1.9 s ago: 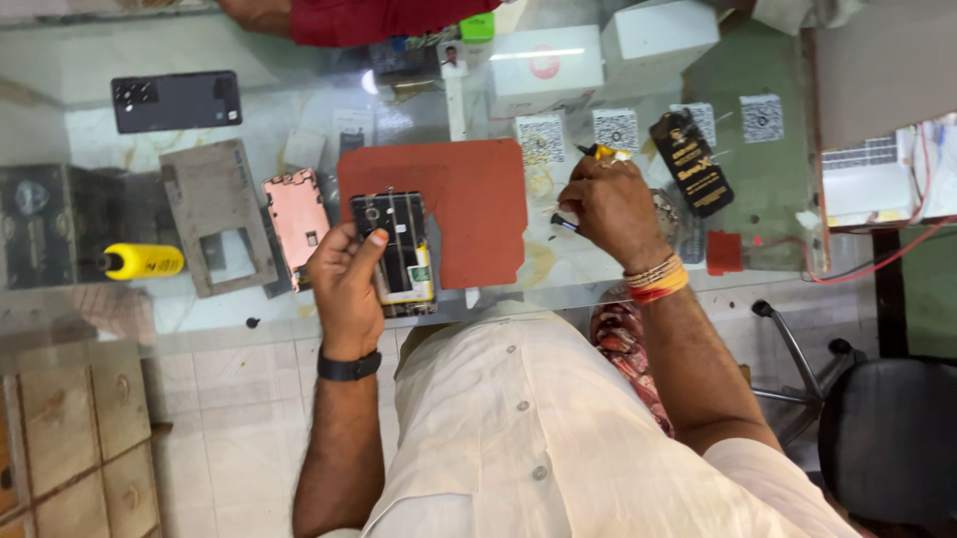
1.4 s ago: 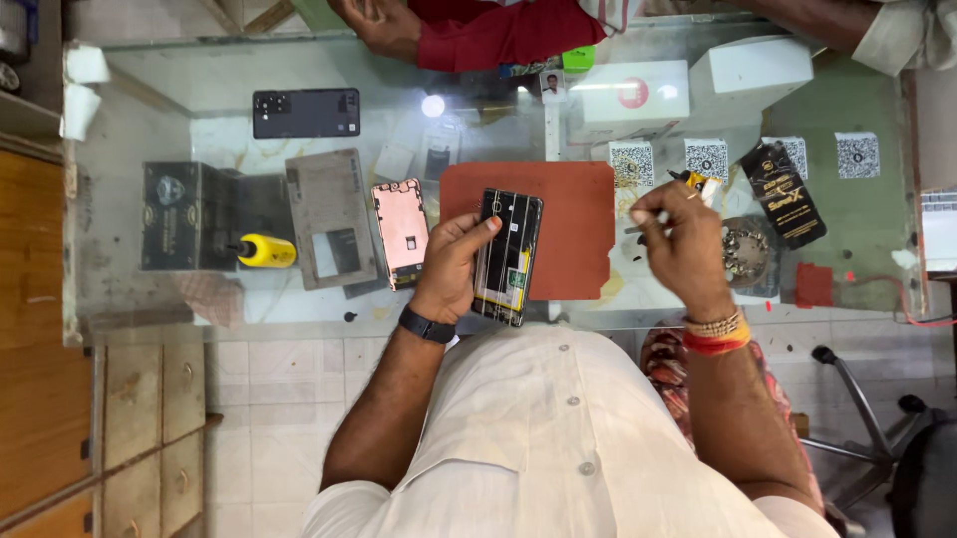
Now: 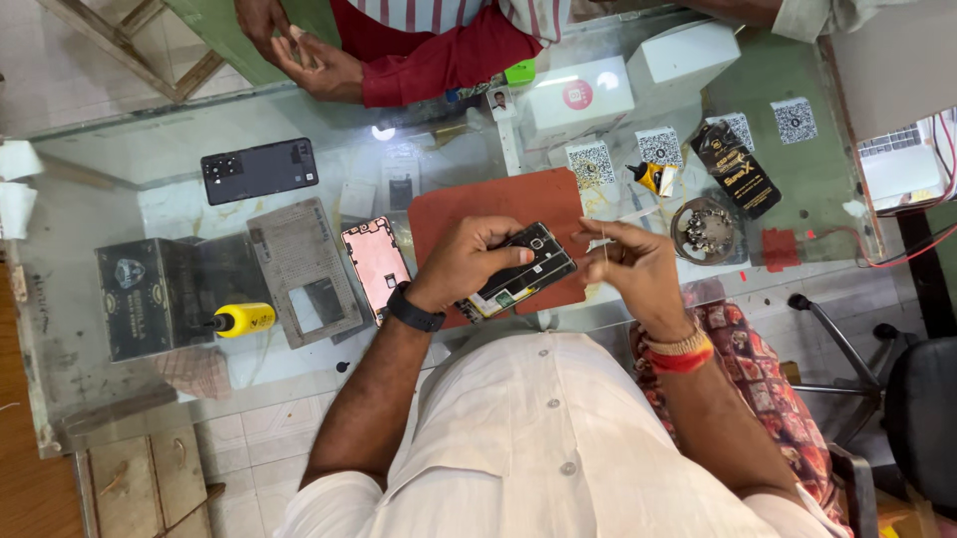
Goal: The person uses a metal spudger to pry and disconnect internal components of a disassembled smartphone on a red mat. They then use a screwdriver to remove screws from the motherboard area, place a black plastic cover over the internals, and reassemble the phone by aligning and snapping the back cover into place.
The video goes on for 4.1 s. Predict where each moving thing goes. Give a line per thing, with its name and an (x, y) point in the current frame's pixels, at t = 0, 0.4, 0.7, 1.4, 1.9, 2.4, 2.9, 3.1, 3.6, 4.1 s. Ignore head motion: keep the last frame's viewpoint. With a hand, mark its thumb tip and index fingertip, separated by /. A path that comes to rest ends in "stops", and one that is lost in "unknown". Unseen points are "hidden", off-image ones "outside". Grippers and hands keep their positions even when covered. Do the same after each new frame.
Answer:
black smartphone with exposed internals: (516, 272) (548, 275) (498, 251) (556, 288) (516, 243) (549, 259) (507, 247) (552, 253) (506, 239) (545, 241)
thin rubber band: (594, 247) (557, 271) (556, 233) (553, 248) (597, 207) (565, 252) (562, 231) (562, 229) (562, 224) (599, 219)
left hand: (529, 255)/(533, 248) (543, 269)/(554, 249) (496, 216)/(502, 203) (547, 289)/(560, 273) (501, 204)/(510, 190) (542, 262)/(550, 242) (515, 216)/(520, 197) (548, 243)/(551, 221) (508, 207)/(517, 196) (532, 204)/(544, 186)
right hand: (581, 274)/(579, 225) (540, 309)/(541, 256) (656, 278)/(648, 295) (573, 272)/(539, 205) (737, 249)/(732, 259) (572, 280)/(559, 210) (626, 286)/(594, 269) (620, 266)/(561, 234) (646, 292)/(595, 268) (695, 222)/(714, 198)

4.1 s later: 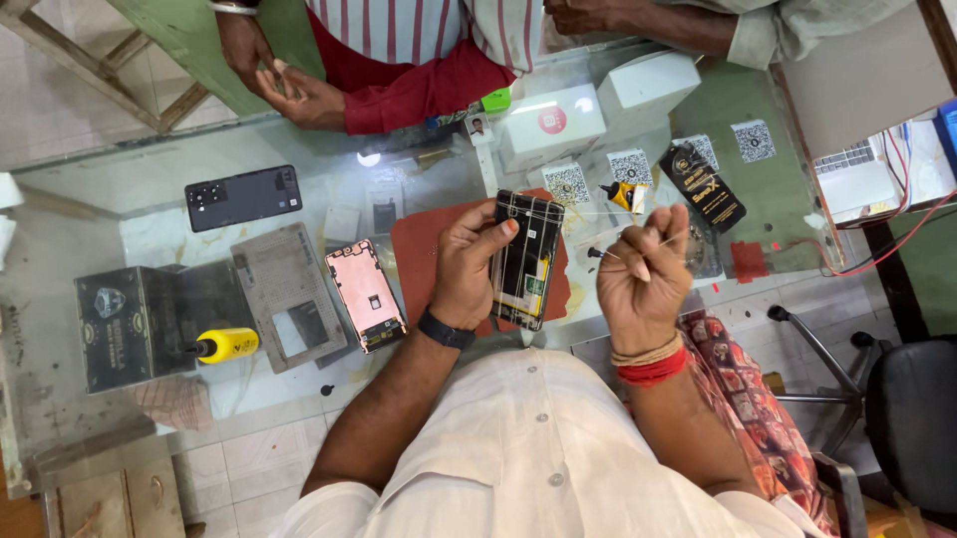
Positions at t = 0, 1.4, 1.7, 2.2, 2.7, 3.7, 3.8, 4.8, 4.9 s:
black smartphone with exposed internals: (525, 259) (532, 281) (538, 289) (522, 280) (522, 283) (499, 260) (497, 257) (529, 269) (527, 271)
thin rubber band: (576, 236) (543, 277) (550, 284) (544, 268) (546, 257) hidden hidden hidden hidden
left hand: (511, 224)/(522, 206) (526, 286)/(533, 263) (530, 291)/(541, 271) (518, 264)/(526, 240) (521, 261)/(529, 238) (472, 232)/(468, 178) (472, 238)/(461, 169) (489, 278)/(492, 239) (489, 279)/(492, 240)
right hand: (667, 237)/(682, 214) (534, 311)/(539, 268) (543, 318)/(528, 260) (559, 302)/(559, 314) (570, 276)/(573, 267) (512, 306)/(525, 264) (515, 295)/(521, 263) (554, 283)/(570, 253) (556, 285)/(568, 264)

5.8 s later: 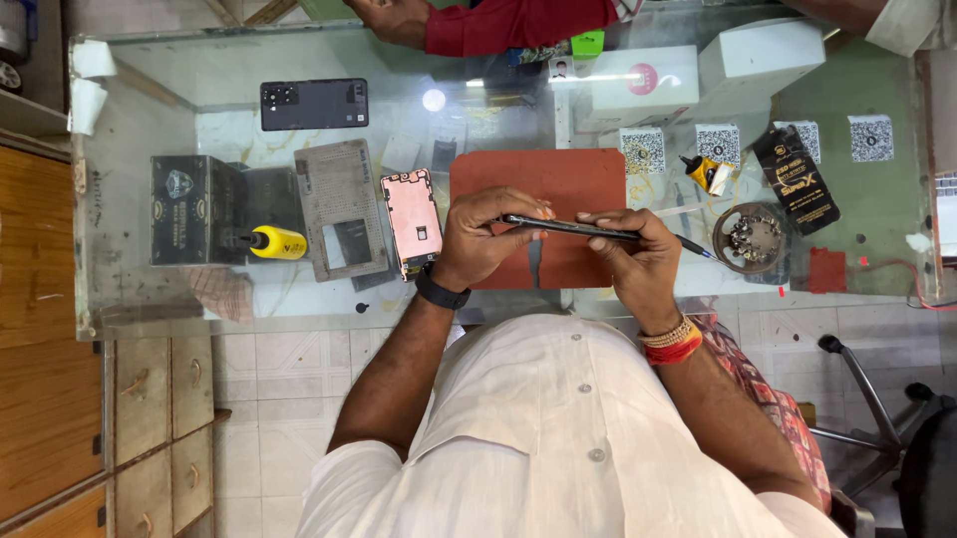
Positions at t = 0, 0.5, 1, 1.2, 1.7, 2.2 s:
black smartphone with exposed internals: (573, 229) (554, 230) (549, 236) stops
left hand: (540, 233)/(541, 218) (542, 236)/(540, 220) (543, 240)/(541, 227) (542, 242)/(540, 231) (544, 251)/(539, 238) (541, 251)/(535, 226)
right hand: (592, 239)/(604, 230) (564, 242)/(574, 226) (555, 245)/(564, 230) (556, 246)/(561, 232) (559, 251)/(565, 234) (562, 258)/(575, 246)

